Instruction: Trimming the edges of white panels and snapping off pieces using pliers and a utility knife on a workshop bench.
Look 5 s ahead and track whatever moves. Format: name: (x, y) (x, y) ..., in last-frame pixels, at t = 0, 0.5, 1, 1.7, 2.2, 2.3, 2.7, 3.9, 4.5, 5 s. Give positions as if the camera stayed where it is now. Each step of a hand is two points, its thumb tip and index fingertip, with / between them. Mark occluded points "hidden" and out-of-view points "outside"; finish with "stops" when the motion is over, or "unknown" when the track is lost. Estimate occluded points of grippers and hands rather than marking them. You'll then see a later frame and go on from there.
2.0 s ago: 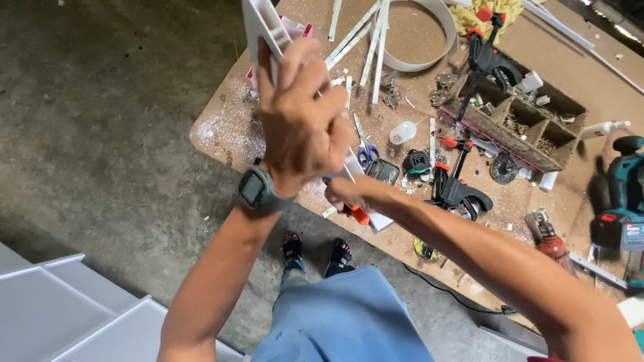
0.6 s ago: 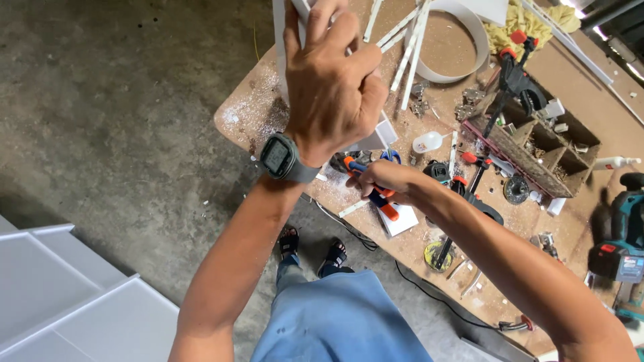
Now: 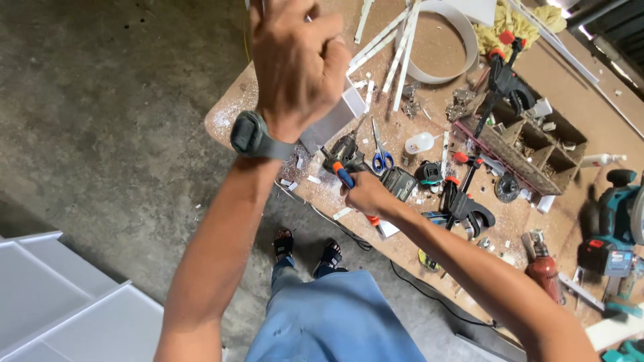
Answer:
white rectangular plastic panel: (317, 96) (300, 79) (321, 73) (324, 89) (334, 93) (346, 101) (338, 106) (327, 101) (284, 177) (253, 232)
orange and blue handled pliers: (347, 181) (357, 174) (354, 177) (342, 183) (372, 235) (370, 231) (355, 205) (344, 201) (331, 223) (330, 240)
left hand: (338, 35)/(330, 46) (330, 42)/(334, 40) (360, 44)/(360, 48) (342, 16)/(328, 38) (339, 26)/(325, 42) (357, 62)/(348, 70) (366, 122)/(356, 116) (362, 119)/(353, 117) (262, 252)/(241, 221) (244, 323)/(169, 312)
right hand: (351, 199)/(346, 195) (362, 194)/(349, 185) (354, 187)/(340, 185) (349, 200)/(344, 185) (368, 260)/(358, 242) (369, 259)/(353, 236) (353, 227)/(340, 215) (328, 198)/(330, 206) (319, 246)/(323, 224) (318, 249)/(322, 246)

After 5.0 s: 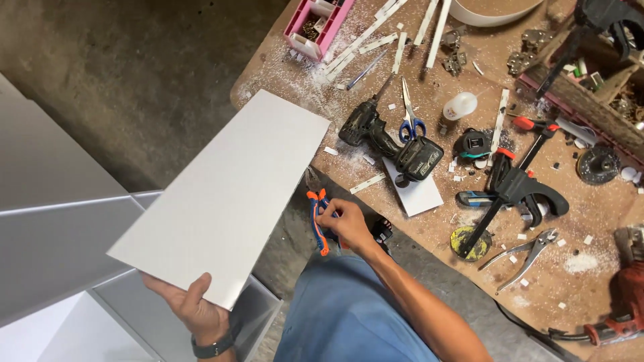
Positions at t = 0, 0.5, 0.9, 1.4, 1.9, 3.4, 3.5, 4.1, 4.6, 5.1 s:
white rectangular plastic panel: (231, 196) (249, 209) (256, 209) (218, 200) (223, 63) hidden (253, 25) (231, 34) (199, 3) (185, 8)
orange and blue handled pliers: (321, 211) (324, 215) (330, 216) (404, 225) (433, 209) stops
silver slip-joint pliers: (533, 249) (533, 249) (533, 249) (533, 249) (533, 249) outside outside (329, 169) (314, 131) (304, 127)
left hand: (206, 279)/(144, 258) (233, 289)/(183, 286) (245, 292)/(205, 291) (176, 264)/(145, 255) (142, 10)/(151, 31) unknown
right hand: (318, 220)/(327, 218) (334, 235)/(320, 219) (341, 235)/(322, 221) (396, 238)/(398, 234) (473, 246)/(479, 240) (549, 326)/(589, 341) (537, 351)/(575, 349) (349, 194)/(326, 164) (324, 148)/(320, 142) (306, 121)/(308, 134)

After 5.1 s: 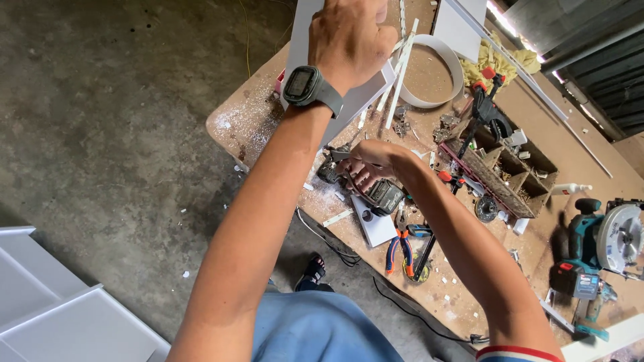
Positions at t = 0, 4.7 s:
left hand: (381, 28)/(369, 24) (384, 11)/(376, 37)
right hand: (349, 161)/(338, 172) (338, 176)/(335, 171)

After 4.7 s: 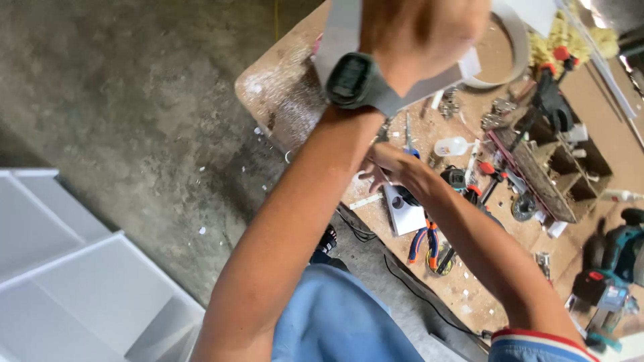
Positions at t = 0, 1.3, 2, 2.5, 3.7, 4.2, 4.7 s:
white rectangular plastic panel: (377, 50) (379, 57) (390, 63) (394, 65) (364, 60) (359, 39) (347, 30)
silver slip-joint pliers: (378, 151) (429, 222) (456, 189) (430, 165) (363, 184) (365, 163) (367, 161)
left hand: outside/(453, 19) outside/(378, 1) outside (397, 8)/(403, 4) outside/(395, 0) outside outside
right hand: (364, 166)/(359, 158) (408, 239)/(428, 219) (438, 214)/(467, 184) (413, 181)/(426, 162) (362, 204)/(362, 207) (368, 178)/(359, 167) (364, 161)/(357, 159)

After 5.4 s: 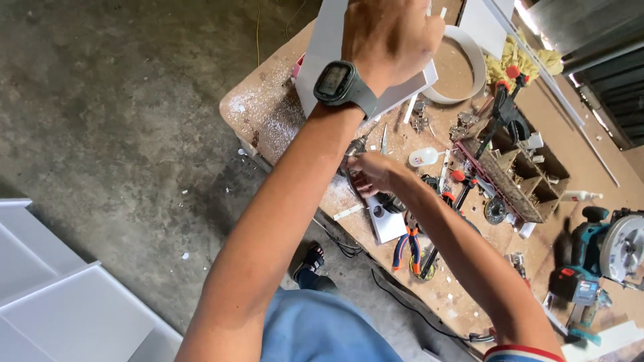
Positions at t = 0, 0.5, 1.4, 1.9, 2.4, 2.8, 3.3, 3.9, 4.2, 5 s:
white rectangular plastic panel: (357, 60) (359, 58) (364, 60) (379, 58) (374, 62) (370, 66) (363, 64) (364, 95) (366, 97) (368, 69)
silver slip-joint pliers: (352, 169) (347, 170) (351, 179) (350, 166) (339, 172) (339, 191) (423, 202) (460, 100) (467, 85) (496, 105)
left hand: (426, 19)/(414, 25) (426, 17)/(412, 30) (430, 8)/(420, 29) (439, 19)/(431, 38) (435, 0)/(425, 31) (433, 5)/(419, 36) (429, 70)/(411, 77) (420, 101)/(401, 108) (439, 98)/(413, 105) (453, 74)/(430, 86)
right hand: (346, 163)/(341, 172) (342, 169)/(345, 177) (339, 169)/(340, 184) (344, 163)/(351, 181) (339, 172)/(337, 166) (343, 201)/(340, 183) (417, 218)/(420, 179) (474, 125)/(455, 123) (470, 109)/(455, 111) (448, 139)/(463, 124)

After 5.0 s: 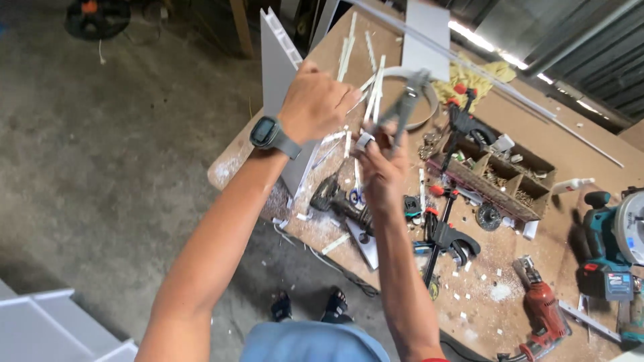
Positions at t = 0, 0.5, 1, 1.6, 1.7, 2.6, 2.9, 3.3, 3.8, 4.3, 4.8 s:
white rectangular plastic panel: (290, 106) (286, 98) (288, 93) (274, 110) (248, 116) (254, 161) (256, 155) (264, 151) (274, 144) (268, 151) (256, 145)
silver slip-joint pliers: (402, 109) (329, 223) (328, 200) (334, 231) (329, 235) (545, 253) (493, 253) (394, 287) (381, 267) (381, 276) (375, 277)
left hand: (357, 93)/(350, 107) (370, 88)/(347, 105) (375, 80)/(349, 97) (309, 139)/(256, 115) (290, 161)/(271, 146) (227, 183)/(233, 169) (222, 188)/(228, 176) (214, 171)/(221, 158) (223, 169)/(232, 156) (218, 170)/(226, 156) (211, 167)/(218, 153)
right hand: (371, 146)/(384, 131) (338, 243)/(321, 221) (339, 221)/(320, 199) (343, 267)/(330, 233) (341, 276)/(332, 241) (512, 309)/(540, 288) (481, 304)/(489, 278) (430, 319)/(392, 302) (421, 299)/(384, 287) (420, 309)/(385, 295) (416, 309)/(380, 297)

